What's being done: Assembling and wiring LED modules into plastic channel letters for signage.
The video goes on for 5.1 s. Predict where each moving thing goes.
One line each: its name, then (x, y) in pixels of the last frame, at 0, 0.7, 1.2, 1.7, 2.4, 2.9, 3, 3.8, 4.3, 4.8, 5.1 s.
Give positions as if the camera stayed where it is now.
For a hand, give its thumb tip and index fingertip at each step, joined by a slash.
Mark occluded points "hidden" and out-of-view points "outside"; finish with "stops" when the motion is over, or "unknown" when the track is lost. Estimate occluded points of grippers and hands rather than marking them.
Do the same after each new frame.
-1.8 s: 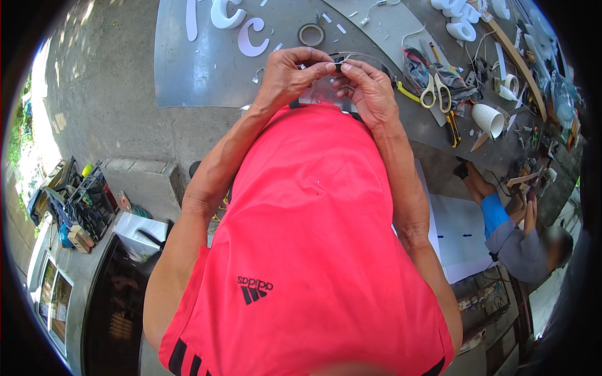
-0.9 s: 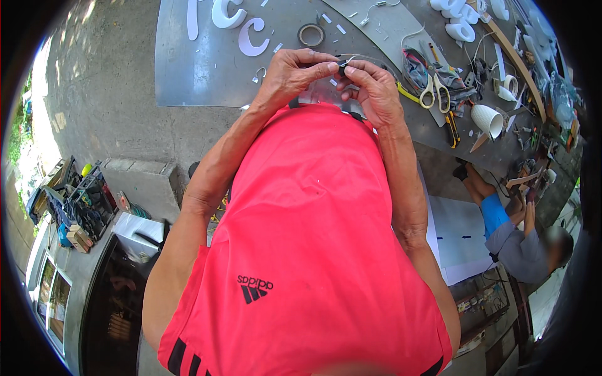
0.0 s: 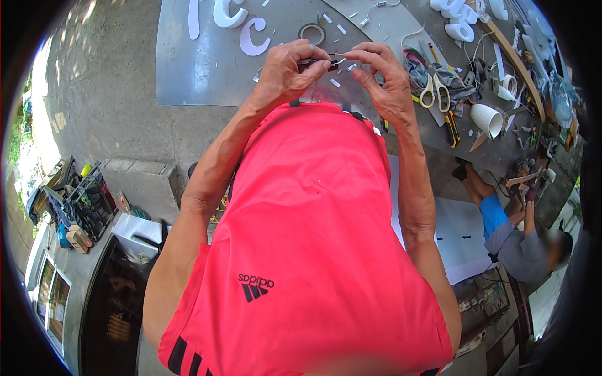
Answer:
LED module string with white lead wire: (339, 59) (332, 67) (330, 71) (326, 69) (326, 69) (332, 70) (330, 69) (334, 76) (337, 77) stops
small piece of black electrical tape: (334, 66) (335, 70) (335, 74) (332, 75) (333, 76) (335, 78) (334, 77) (340, 83) (343, 77) (341, 81) (342, 82)
left hand: (326, 64)/(326, 61) (329, 71)/(330, 65) (329, 77)/(329, 72) (326, 69)/(330, 70) (328, 73)/(326, 71) (329, 71)/(328, 74) (326, 69)/(328, 72) (328, 75)/(331, 78) (331, 81)/(334, 76) stops
right hand: (355, 68)/(353, 55) (343, 75)/(341, 65) (344, 78)/(339, 71) (353, 80)/(341, 73) (340, 77)/(339, 71) (347, 80)/(345, 69) (346, 83)/(344, 69) (346, 86)/(344, 75) (345, 88)/(348, 78) stops

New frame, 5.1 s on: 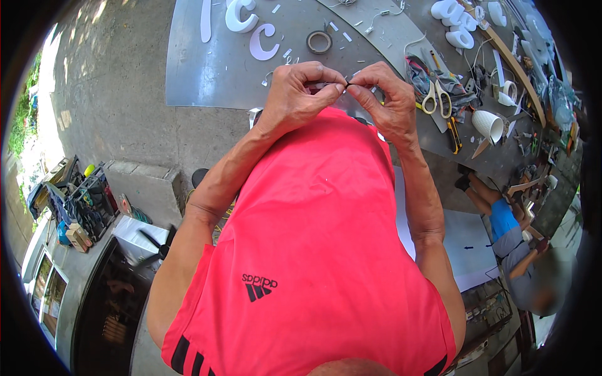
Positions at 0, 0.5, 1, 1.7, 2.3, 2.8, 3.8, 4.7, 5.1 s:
left hand: (338, 87)/(341, 83) (340, 91)/(340, 86) (342, 85)/(340, 85) (344, 91)/(345, 84) (334, 89)/(334, 94) (335, 90)/(337, 93) (346, 99)/(347, 94) (342, 88)/(340, 90) (345, 91)/(343, 85)
right hand: (351, 89)/(355, 82) (349, 88)/(359, 77) (354, 92)/(359, 84) (353, 91)/(359, 87) (354, 104)/(348, 91) (354, 100)/(352, 91) (355, 100)/(359, 96) (356, 97)/(357, 90) (358, 93)/(361, 86)

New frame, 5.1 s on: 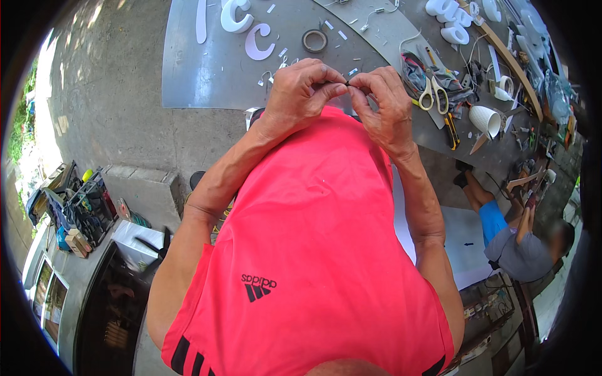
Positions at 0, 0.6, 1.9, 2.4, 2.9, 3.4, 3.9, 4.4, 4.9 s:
LED module string with white lead wire: (343, 84) (345, 89) (339, 94) (337, 90) (340, 88) (340, 88) (333, 84) (326, 78) (326, 80)
small piece of black electrical tape: (347, 84) (349, 89) (342, 95) (347, 91) (346, 87) (345, 88) (347, 83) hidden hidden
left hand: (342, 88)/(339, 82) (344, 94)/(351, 83) (333, 94)/(335, 96) (344, 100)/(342, 96) (347, 98)/(341, 85) (341, 93)/(342, 89) (330, 91)/(339, 68) (303, 88)/(317, 66) (319, 86)/(329, 70)
right hand: (355, 90)/(357, 83) (358, 92)/(360, 86) (347, 99)/(345, 88) (352, 95)/(352, 89) (352, 92)/(351, 85) (350, 94)/(350, 87) (356, 92)/(356, 83) (371, 91)/(366, 80) (358, 97)/(364, 88)

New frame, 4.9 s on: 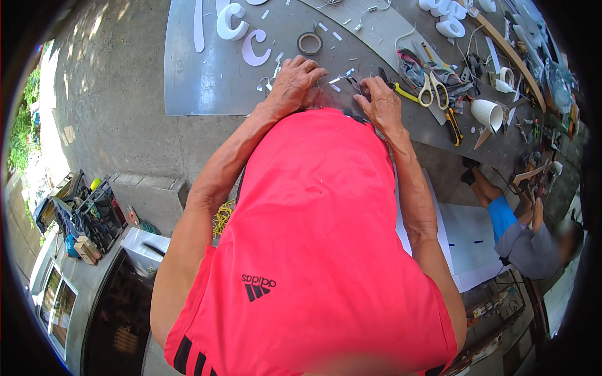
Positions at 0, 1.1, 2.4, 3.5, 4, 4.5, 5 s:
LED module string with white lead wire: (325, 82) (292, 75) (282, 71) (277, 76) (280, 80) (281, 81) (284, 84)
roll of black electrical tape: (309, 43) (309, 43) (309, 43) (311, 44) (324, 47) (320, 45) (315, 43)
left hand: (318, 88)/(327, 72) (253, 62)/(244, 46) (289, 79)/(290, 63) (248, 56)/(251, 49) (255, 53)/(257, 47) (267, 47)/(267, 38) (273, 41)/(272, 31)
right hand: (358, 97)/(363, 88) (362, 44)/(362, 32) (309, 51)/(299, 32) (311, 62)/(314, 38) (328, 58)/(326, 50) (296, 40)/(293, 32) (285, 43)/(288, 38)

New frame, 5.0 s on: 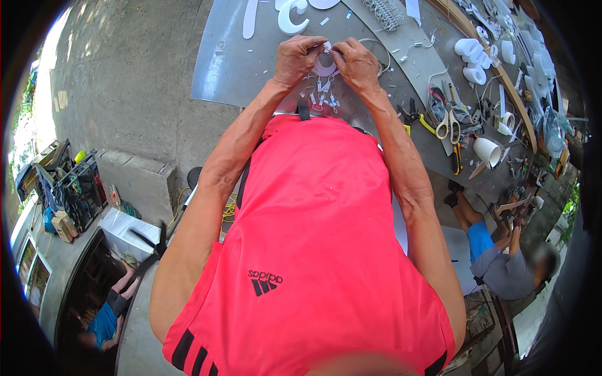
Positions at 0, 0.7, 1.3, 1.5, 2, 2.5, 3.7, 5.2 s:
left hand: (322, 48)/(324, 39) (319, 58)/(311, 36) (319, 47)/(320, 35) (322, 46)/(324, 39) (320, 44)/(324, 38) (323, 43)/(320, 38) stops

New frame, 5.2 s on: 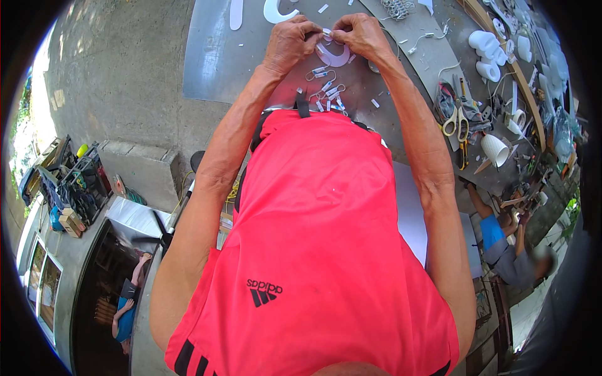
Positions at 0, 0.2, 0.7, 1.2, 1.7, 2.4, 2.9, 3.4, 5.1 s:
left hand: (321, 35)/(319, 29) (320, 35)/(319, 27) (321, 35)/(320, 28) (322, 35)/(322, 29) (321, 36)/(321, 29) (321, 35)/(321, 28) (321, 35)/(322, 29) (314, 36)/(311, 27) (318, 48)/(315, 58)

